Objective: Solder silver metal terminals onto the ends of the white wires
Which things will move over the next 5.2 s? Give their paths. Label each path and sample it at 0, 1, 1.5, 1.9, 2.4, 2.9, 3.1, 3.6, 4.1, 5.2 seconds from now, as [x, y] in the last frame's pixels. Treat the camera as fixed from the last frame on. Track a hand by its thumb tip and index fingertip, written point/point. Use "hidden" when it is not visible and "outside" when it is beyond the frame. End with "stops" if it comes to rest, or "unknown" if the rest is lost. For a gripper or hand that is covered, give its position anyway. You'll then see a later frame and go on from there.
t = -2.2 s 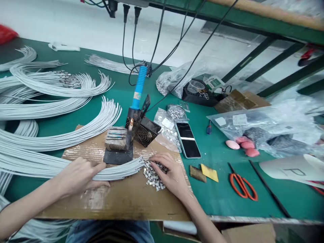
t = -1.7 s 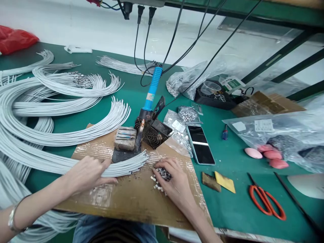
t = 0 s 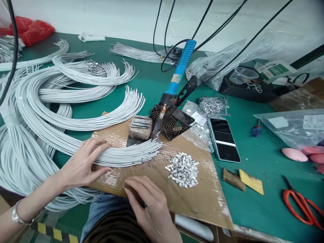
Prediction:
single white wire: hidden [93, 167] [99, 168] [98, 170] [97, 170] [98, 171] [96, 172] [99, 174] [98, 174] [95, 176]
red-handled scissors: [301, 203] [301, 203] [301, 203] [301, 203] [301, 203] [301, 203] [301, 203] [301, 203] [308, 205] [166, 216]
thin solder wire: [143, 200] hidden hidden [169, 190] [171, 193] [174, 196] hidden hidden hidden [157, 184]
left hand: [107, 164]/[109, 145] [126, 176]/[134, 177] [136, 182]/[144, 184] [138, 188]/[141, 188] [145, 178]/[141, 193] [146, 182]/[140, 195] [144, 182]/[141, 195] [141, 192]/[147, 192] [148, 176]/[147, 183] [150, 191]/[146, 195]
right hand: [129, 189]/[124, 184] [176, 184]/[157, 182] [167, 181]/[159, 179] [144, 183]/[144, 186] [173, 177]/[156, 178] [149, 183]/[144, 182] [163, 180]/[161, 181] [225, 192]/[187, 182] [303, 205]/[323, 217] [155, 205]/[172, 221]

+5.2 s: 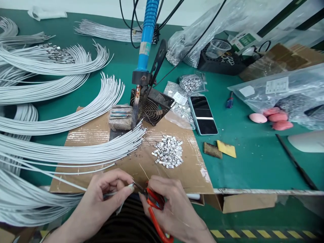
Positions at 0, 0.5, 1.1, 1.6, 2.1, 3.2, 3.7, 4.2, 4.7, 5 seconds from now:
single white wire: [71, 184] [71, 183] [72, 179] [72, 179] [75, 177] [76, 180] [80, 176] [80, 172] [79, 173] [76, 173]
red-handled scissors: [153, 202] [207, 185] [270, 165] stops
thin solder wire: [145, 173] hidden hidden [149, 177] [149, 176] [159, 183] [151, 181] [150, 179] [145, 169] [183, 177]
left hand: [135, 183]/[134, 187] [133, 178]/[134, 183] [132, 169]/[125, 181] [129, 171]/[125, 182] [130, 175]/[125, 184] [130, 178]/[130, 187] [133, 166]/[130, 181] [129, 160]/[126, 171] [130, 162]/[125, 175] [128, 160]/[124, 169]

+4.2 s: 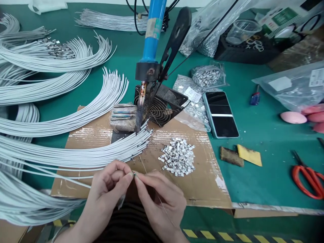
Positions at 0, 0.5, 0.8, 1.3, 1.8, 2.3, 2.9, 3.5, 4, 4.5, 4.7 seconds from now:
single white wire: [77, 182] [76, 182] [72, 182] [72, 180] [74, 176] [74, 174] [76, 173] [78, 171] [78, 170] [80, 168] [81, 166]
thin solder wire: [156, 193] [150, 180] [196, 192] [194, 198] [182, 186] [169, 173] [168, 172] [161, 149] [148, 155] [143, 152] [144, 149]
single silver terminal: hidden hidden hidden hidden [163, 158] [138, 167] [138, 166] [142, 161] [138, 152] [138, 143] [138, 140]
left hand: [132, 168]/[128, 179] [133, 171]/[128, 184] [131, 168]/[127, 177] [129, 162]/[126, 173] [135, 162]/[130, 171] [135, 165]/[131, 174] [137, 166]/[131, 172] [140, 163]/[133, 168] [135, 153]/[129, 160] [136, 145]/[130, 152] [135, 142]/[130, 148]
right hand: [138, 178]/[132, 177] [136, 168]/[139, 185] [165, 157]/[164, 163] [166, 156]/[165, 161] [166, 159]/[164, 160] [140, 163]/[138, 166] [140, 163]/[138, 169] [161, 154]/[152, 143] [157, 156]/[154, 167] [149, 152]/[151, 163] [149, 149]/[151, 160]

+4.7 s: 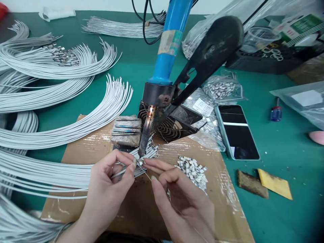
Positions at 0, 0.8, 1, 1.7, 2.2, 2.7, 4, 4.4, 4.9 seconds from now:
thin solder wire: [147, 175] [149, 169] [149, 169] [150, 169] [150, 169] [149, 169] [149, 168] stops
left hand: [138, 164]/[132, 171] [136, 159]/[134, 166] [137, 157]/[134, 165] [138, 157]/[134, 164] [137, 156]/[133, 164] [138, 157]/[134, 164] stops
right hand: [153, 175]/[156, 191] [154, 168]/[156, 183] [153, 167]/[156, 183] [154, 167]/[158, 184] [155, 167]/[157, 183] [155, 167]/[157, 183] [153, 165]/[156, 180] stops

